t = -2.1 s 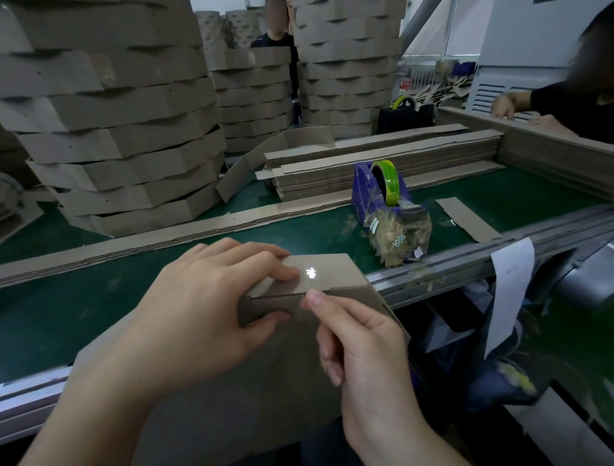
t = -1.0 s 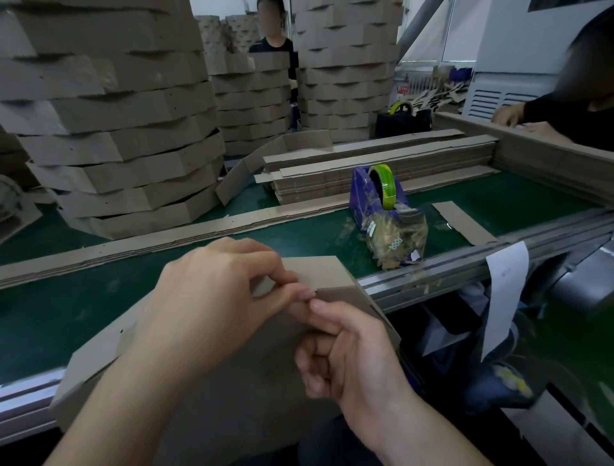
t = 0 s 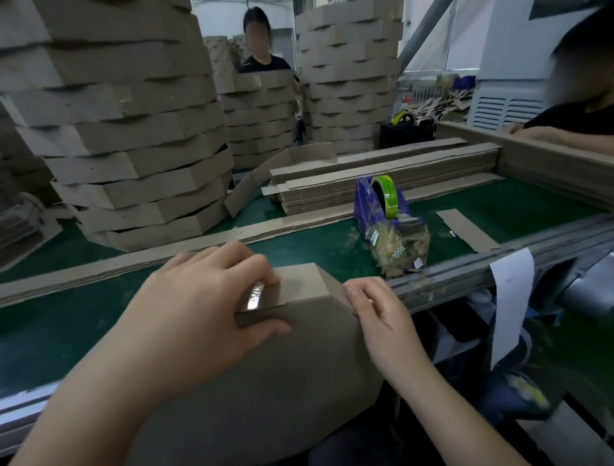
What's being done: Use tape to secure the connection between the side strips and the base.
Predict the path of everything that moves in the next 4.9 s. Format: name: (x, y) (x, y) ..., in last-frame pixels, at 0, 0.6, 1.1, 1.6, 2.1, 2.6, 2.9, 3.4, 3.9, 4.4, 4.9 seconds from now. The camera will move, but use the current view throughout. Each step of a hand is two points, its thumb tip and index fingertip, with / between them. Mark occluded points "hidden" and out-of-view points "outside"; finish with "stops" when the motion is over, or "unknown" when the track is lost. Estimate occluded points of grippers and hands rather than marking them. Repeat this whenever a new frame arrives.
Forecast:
octagonal cardboard box: (254, 375) (265, 366) (272, 359) (275, 361) (270, 358) (261, 365) (258, 367) (260, 367) (258, 364) (271, 375) (263, 360)
left hand: (282, 340)/(275, 295) (254, 325)/(272, 284) (302, 310)/(318, 296) (304, 310)/(320, 297) (300, 304)/(315, 292) (296, 304)/(306, 294) (294, 306)/(300, 297) (305, 288)/(314, 287) (304, 299)/(287, 304) (314, 327)/(304, 295) (255, 319)/(269, 286)
right hand: (344, 284)/(337, 298) (344, 270)/(339, 284) (414, 199)/(410, 202) (404, 203)/(412, 210) (433, 254)/(436, 267) (292, 305)/(296, 323) (313, 301)/(295, 322) (302, 323)/(286, 333) (329, 334)/(318, 361) (325, 291)/(317, 303) (343, 271)/(349, 294)

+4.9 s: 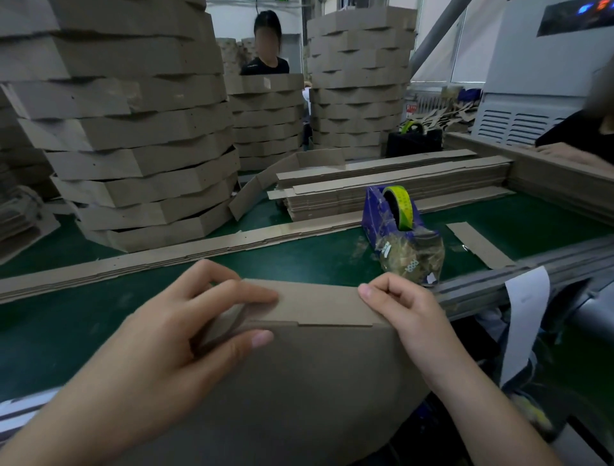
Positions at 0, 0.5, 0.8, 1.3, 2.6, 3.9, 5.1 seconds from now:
octagonal cardboard box: (273, 384) (279, 386) (273, 387) (281, 381) (274, 384) (260, 386) (270, 386)
left hand: (270, 341)/(284, 303) (309, 323)/(322, 314) (307, 322)/(321, 310) (310, 323)/(324, 309) (309, 317)/(318, 309) (285, 339)/(290, 296) (304, 331)/(323, 317)
right hand: (360, 287)/(365, 311) (340, 291)/(344, 303) (435, 206)/(427, 217) (416, 220)/(415, 227) (330, 313)/(307, 335) (387, 293)/(372, 283) (347, 279)/(323, 285)

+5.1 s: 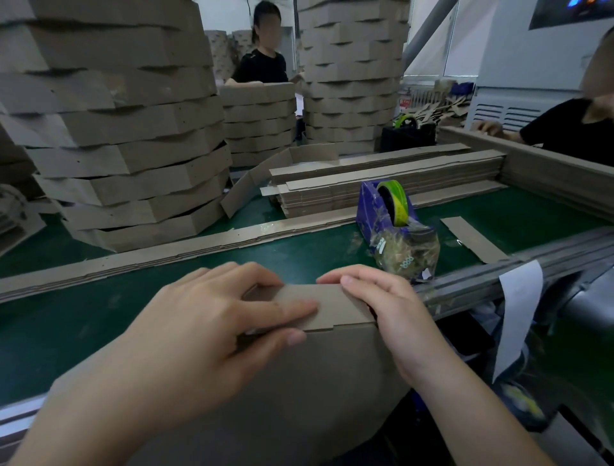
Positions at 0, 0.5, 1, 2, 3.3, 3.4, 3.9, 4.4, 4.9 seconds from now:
octagonal cardboard box: (264, 389) (270, 382) (271, 388) (272, 381) (255, 390) (251, 384) (254, 388) (261, 381) (262, 373)
left hand: (298, 332)/(318, 317) (300, 329)/(318, 313) (307, 338)/(322, 322) (317, 316)/(326, 302) (332, 302)/(297, 306) (313, 312)/(289, 311) (287, 362)/(287, 309) (322, 337)/(303, 309) (316, 317)/(303, 296)
right hand: (342, 277)/(317, 283) (349, 254)/(333, 262) (416, 216)/(410, 226) (397, 270)/(399, 278) (300, 340)/(277, 357) (272, 370)/(268, 378) (351, 262)/(341, 262) (327, 259)/(324, 265) (412, 210)/(410, 226)

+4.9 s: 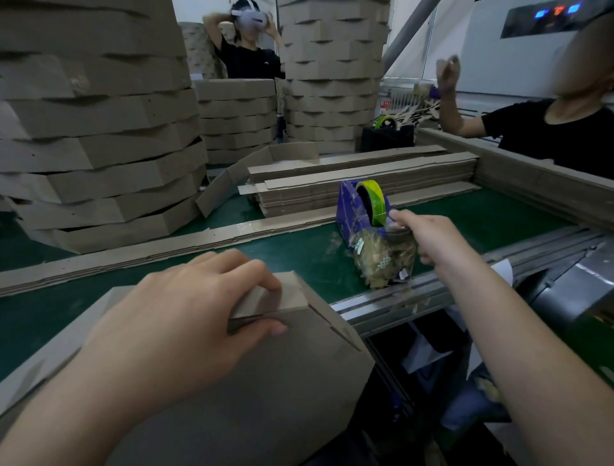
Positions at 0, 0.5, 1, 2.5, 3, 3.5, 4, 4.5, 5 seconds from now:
octagonal cardboard box: (230, 384) (236, 377) (228, 384) (225, 393) (217, 389) (215, 390) (227, 383) (236, 371) (234, 378)
left hand: (288, 323)/(276, 300) (294, 322)/(277, 298) (285, 322)/(272, 292) (278, 331)/(281, 317) (289, 320)/(252, 304) (270, 324)/(287, 297) (277, 321)/(293, 295) (278, 320)/(293, 290) (283, 325)/(272, 297)
right hand: (389, 211)/(388, 227) (404, 211)/(402, 218) (399, 251)/(404, 262) (291, 304)/(312, 319) (316, 283)/(339, 301) (391, 216)/(387, 230) (397, 218)/(396, 219) (416, 266)/(424, 285) (310, 242)/(317, 264)

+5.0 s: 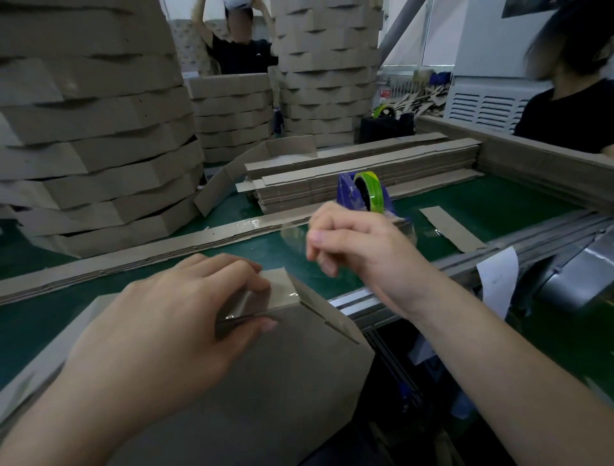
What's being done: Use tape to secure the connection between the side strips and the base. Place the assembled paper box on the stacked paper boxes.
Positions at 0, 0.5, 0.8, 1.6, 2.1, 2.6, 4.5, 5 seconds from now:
octagonal cardboard box: (230, 380) (218, 389) (220, 390) (236, 393) (221, 402) (212, 406) hidden outside
left hand: (278, 325)/(267, 296) (288, 331)/(245, 302) (270, 330)/(280, 284) (278, 340)/(279, 307) (270, 343)/(261, 312) (273, 334)/(236, 299) unknown
right hand: (304, 238)/(311, 261) (283, 273)/(295, 287) (282, 276)/(294, 288) (281, 281)/(319, 309) (258, 269)/(238, 257) (266, 268)/(255, 295) unknown

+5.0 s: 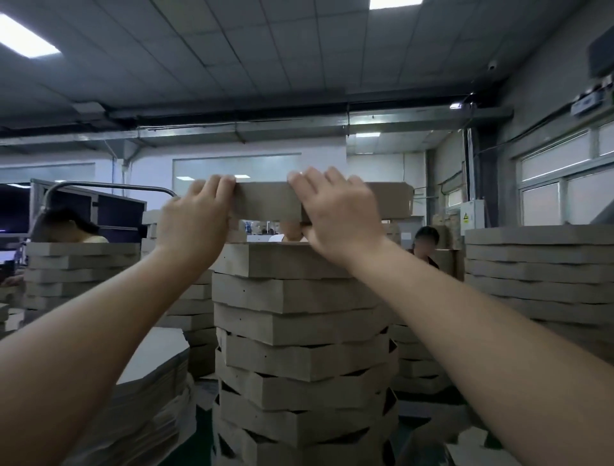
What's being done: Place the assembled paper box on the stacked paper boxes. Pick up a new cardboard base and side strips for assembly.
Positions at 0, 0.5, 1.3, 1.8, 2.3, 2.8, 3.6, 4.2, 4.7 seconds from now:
octagonal cardboard box: (302, 204) (304, 224) (303, 228) (301, 228) (300, 227) (301, 229) (301, 229) (301, 229) hidden
flat octagonal cardboard base: (149, 351) (149, 351) (149, 351) (90, 360) (83, 366) (71, 353) outside hidden hidden
left hand: (218, 214)/(223, 177) (236, 231)/(252, 199) (151, 347)/(159, 325) (105, 389)/(103, 377) (104, 382)/(115, 371) (48, 371)/(65, 362) outside outside outside
right hand: (308, 229)/(300, 185) (279, 233)/(272, 201) (262, 252)/(261, 207) (258, 265)/(257, 221) (256, 270)/(256, 230) (169, 352)/(183, 291) outside outside outside

